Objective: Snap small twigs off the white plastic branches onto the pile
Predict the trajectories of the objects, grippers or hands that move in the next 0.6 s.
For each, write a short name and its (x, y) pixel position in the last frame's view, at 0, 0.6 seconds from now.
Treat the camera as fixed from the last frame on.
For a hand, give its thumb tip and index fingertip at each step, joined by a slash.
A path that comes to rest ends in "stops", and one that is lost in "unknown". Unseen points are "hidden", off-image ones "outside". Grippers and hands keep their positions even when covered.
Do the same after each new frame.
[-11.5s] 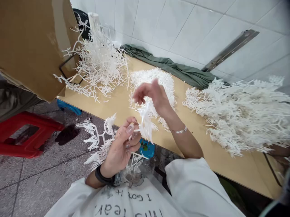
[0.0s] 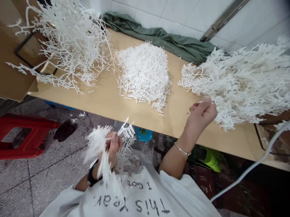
right hand: (200, 95)/(188, 102) (159, 95)/(160, 92)

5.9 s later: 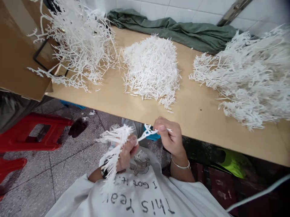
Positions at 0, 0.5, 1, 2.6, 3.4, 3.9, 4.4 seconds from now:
white plastic branch: (121, 145) (118, 139) (123, 141) (169, 165) (176, 166) (166, 138) (169, 150)
left hand: (136, 134)/(132, 153) (130, 129)/(131, 147) (150, 139)/(144, 148) (123, 93)/(124, 119) (172, 138)/(153, 147) (149, 78)/(145, 62) (170, 129)/(155, 135)
right hand: (154, 126)/(155, 137) (182, 88)/(182, 88) (135, 136)/(129, 132) (169, 152)/(160, 158) (165, 146)/(167, 155) (177, 113)/(175, 129) (172, 120)/(169, 135)

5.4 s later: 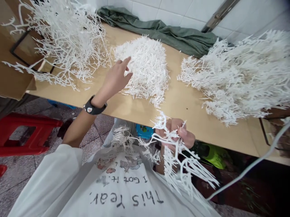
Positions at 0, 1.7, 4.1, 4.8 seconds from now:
white plastic branch: (178, 154) (167, 155) (148, 135) (183, 167)
left hand: (137, 73)/(135, 63) (170, 141)/(174, 130) (164, 106)/(164, 107) (147, 129)/(122, 140)
right hand: (179, 129)/(174, 140) (183, 131)/(172, 137) (161, 119)/(158, 133) (179, 128)/(168, 140)

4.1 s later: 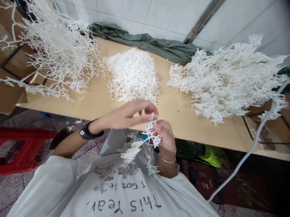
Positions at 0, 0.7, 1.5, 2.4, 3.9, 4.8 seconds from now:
white plastic branch: (143, 142) (176, 170) (140, 131) (163, 162) (141, 138) (139, 133)
left hand: (154, 114)/(155, 114) (139, 137)/(117, 149) (152, 125)/(149, 128) (141, 140)/(136, 147) (127, 91)/(125, 77) (149, 126)/(150, 131)
right hand: (153, 125)/(152, 139) (169, 133)/(162, 145) (149, 121)/(151, 135) (166, 134)/(164, 149) (150, 131)/(151, 141) (151, 119)/(148, 131)

